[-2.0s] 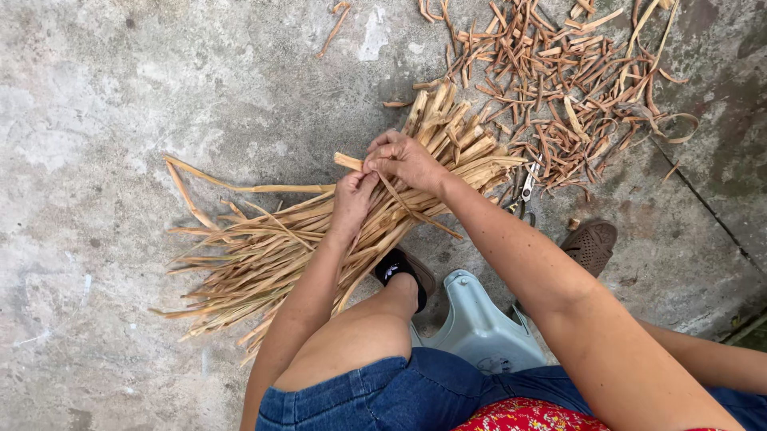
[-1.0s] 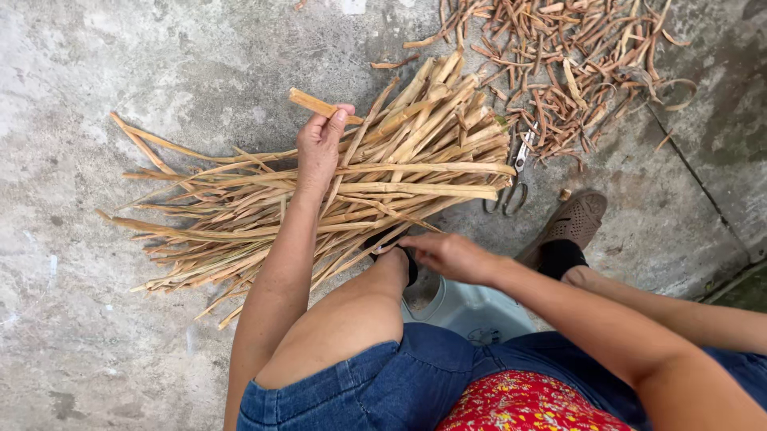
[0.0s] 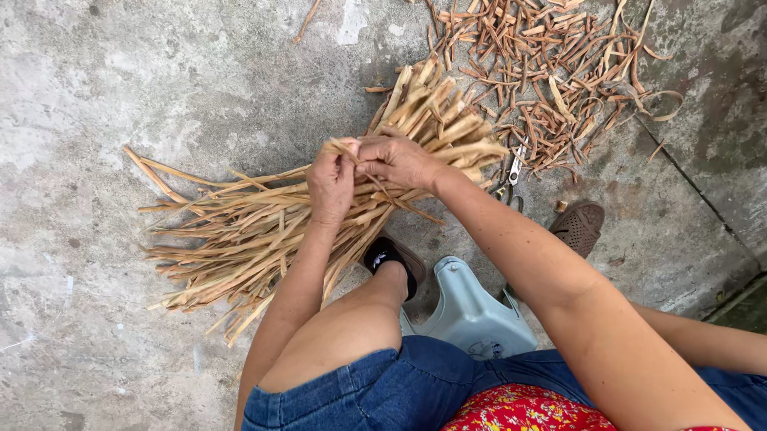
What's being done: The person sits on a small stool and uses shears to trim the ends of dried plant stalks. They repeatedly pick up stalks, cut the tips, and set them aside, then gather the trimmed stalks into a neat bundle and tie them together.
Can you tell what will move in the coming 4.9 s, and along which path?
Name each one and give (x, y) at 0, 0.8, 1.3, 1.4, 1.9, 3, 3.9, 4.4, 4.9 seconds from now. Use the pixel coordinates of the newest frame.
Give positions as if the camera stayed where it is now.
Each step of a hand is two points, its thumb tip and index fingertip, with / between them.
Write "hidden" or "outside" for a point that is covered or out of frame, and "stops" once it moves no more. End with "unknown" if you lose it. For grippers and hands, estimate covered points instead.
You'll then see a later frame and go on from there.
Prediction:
long bundle of dried stalks: (336, 204) (333, 206) (334, 205) (335, 206) (328, 204) (325, 202) (318, 198) (323, 199) (328, 206)
single dried stalk tie: (366, 171) (377, 173) (383, 175) (380, 174) (382, 162) (372, 169) (389, 167) (376, 172) (378, 174)
left hand: (357, 148)/(356, 141) (380, 170)/(378, 163) (382, 170)/(377, 163) (381, 172)/(378, 164) (385, 168)/(379, 166) (378, 174)/(373, 169) (387, 175)/(384, 166) (385, 182)/(379, 169) (377, 183)/(373, 176)
right hand: (349, 168)/(346, 169) (400, 197)/(410, 171) (452, 162)/(456, 155) (430, 171)/(427, 153) (363, 173)/(358, 159) (382, 173)/(367, 153) (400, 172)/(399, 158) (374, 174)/(378, 172) (388, 177)/(390, 162)

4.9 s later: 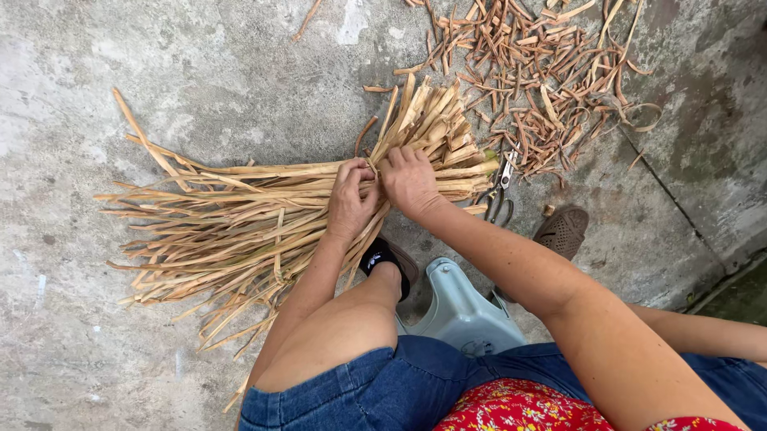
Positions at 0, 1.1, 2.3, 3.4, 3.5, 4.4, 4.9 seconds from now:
long bundle of dried stalks: (324, 206) (314, 206) (315, 173) outside outside (155, 291) (226, 429)
tied bundle of dried stalks: outside outside outside outside outside (27, 179) (117, 430)
metal shears: (502, 188) (502, 188) (505, 180) (493, 187) (492, 188) (507, 191) (461, 148)
single dried stalk tie: (374, 175) (366, 178) (357, 151) outside outside (213, 177) (177, 370)
left hand: (372, 183)/(369, 177) (371, 187)/(368, 175) (339, 199)/(324, 139) outside outside (155, 365)/(96, 352) outside
right hand: (384, 178)/(387, 163) (368, 175)/(376, 164) (463, 207)/(484, 197) (463, 214)/(477, 213) (462, 213)/(475, 212) (486, 146)/(485, 154) (446, 72)/(442, 97)

